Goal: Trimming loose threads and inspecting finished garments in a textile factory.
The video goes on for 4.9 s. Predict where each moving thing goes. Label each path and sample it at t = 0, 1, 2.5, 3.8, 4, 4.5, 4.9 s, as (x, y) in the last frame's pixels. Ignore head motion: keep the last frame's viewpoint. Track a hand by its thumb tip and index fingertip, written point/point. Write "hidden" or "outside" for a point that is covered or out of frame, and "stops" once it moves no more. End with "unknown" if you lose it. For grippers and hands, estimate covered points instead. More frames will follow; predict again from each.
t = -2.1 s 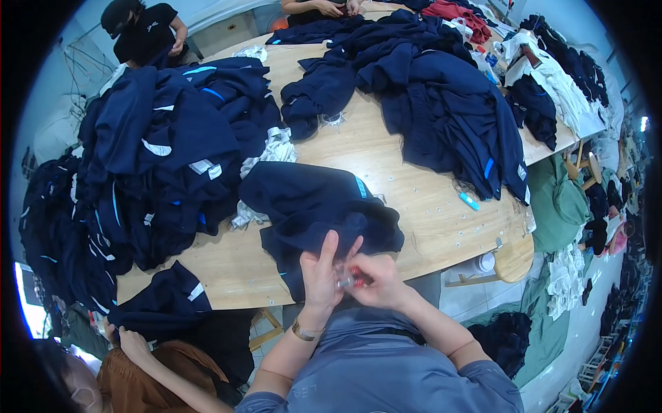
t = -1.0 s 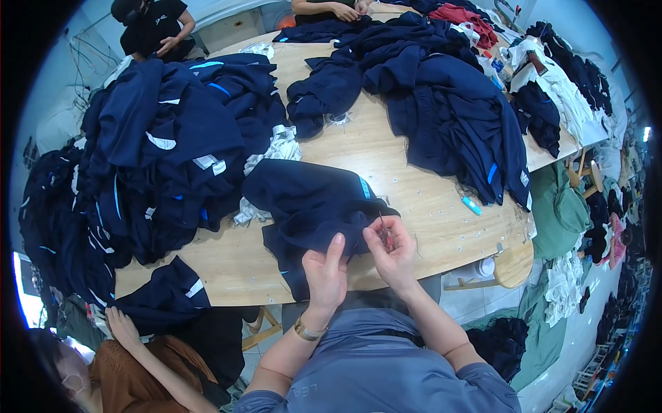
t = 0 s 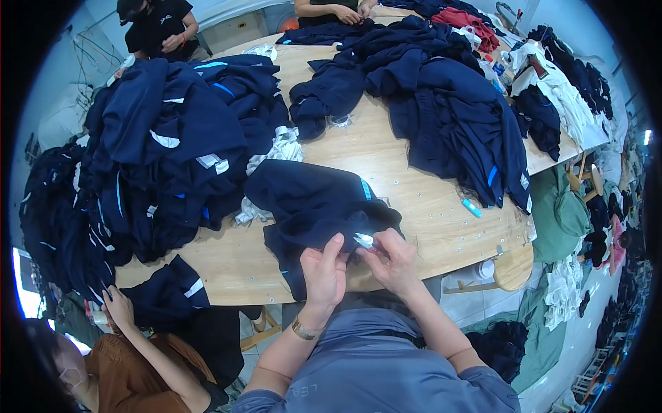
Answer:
red-handled thread snips: (370, 245) (379, 247) (367, 246) (382, 236) (356, 256) (365, 242) (362, 246)
left hand: (337, 237)/(342, 230) (333, 235)/(342, 226) (323, 233)/(333, 221) (334, 236)/(336, 221) (333, 240)/(335, 225) (322, 233)/(329, 218) (323, 234)/(331, 219)
right hand: (359, 251)/(372, 241) (352, 253)/(370, 241) (355, 255)/(374, 247) (360, 247)/(376, 238) (354, 252)/(358, 243) (354, 255)/(369, 246) (352, 254)/(371, 249)

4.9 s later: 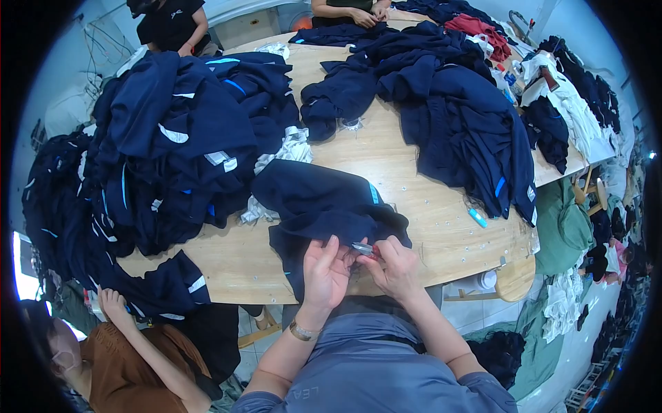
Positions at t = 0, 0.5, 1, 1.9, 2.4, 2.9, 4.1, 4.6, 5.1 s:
red-handled thread snips: (368, 251) (371, 249) (374, 247) (368, 249) (372, 244) (378, 249) (367, 253) (387, 236) (402, 236)

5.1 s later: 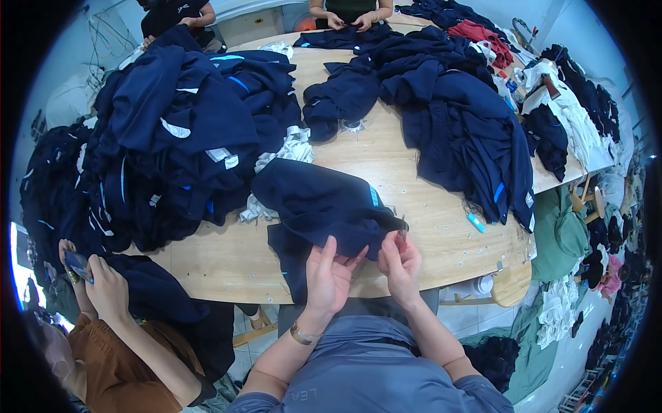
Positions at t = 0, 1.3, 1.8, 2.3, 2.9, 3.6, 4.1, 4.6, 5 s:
red-handled thread snips: (401, 237) (385, 240) (367, 252) (389, 230) (376, 247) (375, 250) (372, 252) (396, 235) (384, 232)
left hand: (327, 238)/(340, 228) (341, 242)/(337, 229) (359, 252)/(347, 241) (353, 244)/(344, 233) (339, 239)/(345, 232) (343, 242)/(343, 233) (343, 242)/(346, 236) (340, 243)/(338, 229) (331, 242)/(340, 230)
right hand: (386, 241)/(384, 243) (372, 245)/(379, 243) (367, 252)/(371, 241) (373, 235)/(370, 240) (367, 254)/(380, 249) (362, 258)/(379, 252) (361, 260)/(378, 252) (376, 244)/(385, 237) (360, 239)/(362, 231)

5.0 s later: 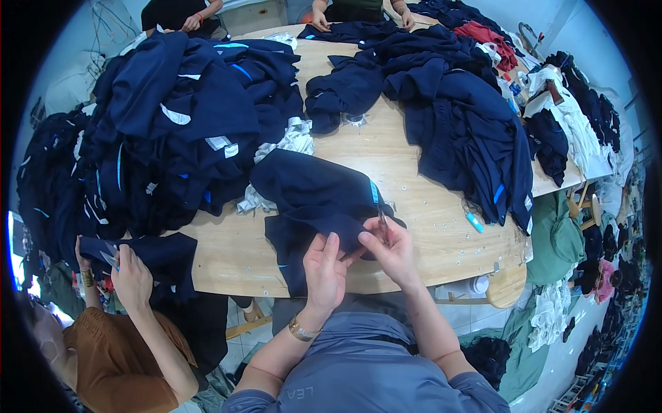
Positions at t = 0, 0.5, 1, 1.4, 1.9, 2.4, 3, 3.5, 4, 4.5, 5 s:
red-handled thread snips: (384, 228) (385, 212) (362, 263) (352, 258) (381, 271) (391, 273) (382, 261) (395, 268) (383, 254) (359, 272) (382, 252)
left hand: (330, 237)/(339, 224) (347, 248)/(340, 220) (298, 225)/(300, 227) (290, 236)/(301, 233) (298, 234)/(308, 231) (339, 237)/(350, 241) (338, 238)/(354, 242) (325, 229)/(341, 225) (341, 239)/(345, 226) (342, 242)/(347, 231) (328, 233)/(344, 227)
right hand: (359, 234)/(362, 226) (364, 221)/(362, 220) (347, 253)/(349, 242) (335, 255)/(342, 246) (360, 261)/(367, 259) (372, 263)/(375, 260) (362, 253)/(360, 245) (377, 285)/(374, 277) (366, 248)/(373, 231) (364, 261)/(363, 247) (370, 261)/(375, 252)

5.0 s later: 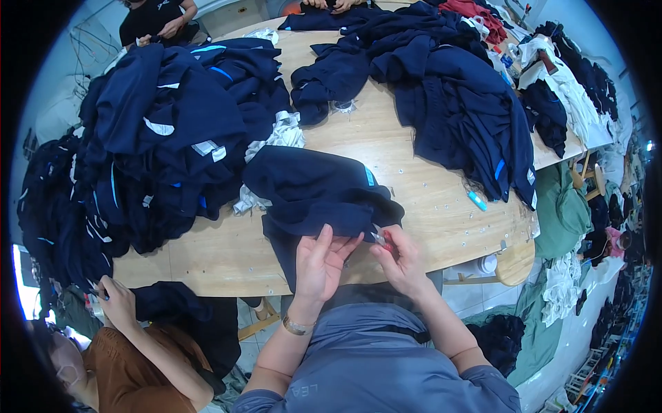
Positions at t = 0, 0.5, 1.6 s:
red-handled thread snips: (382, 241) (369, 239) (390, 230)

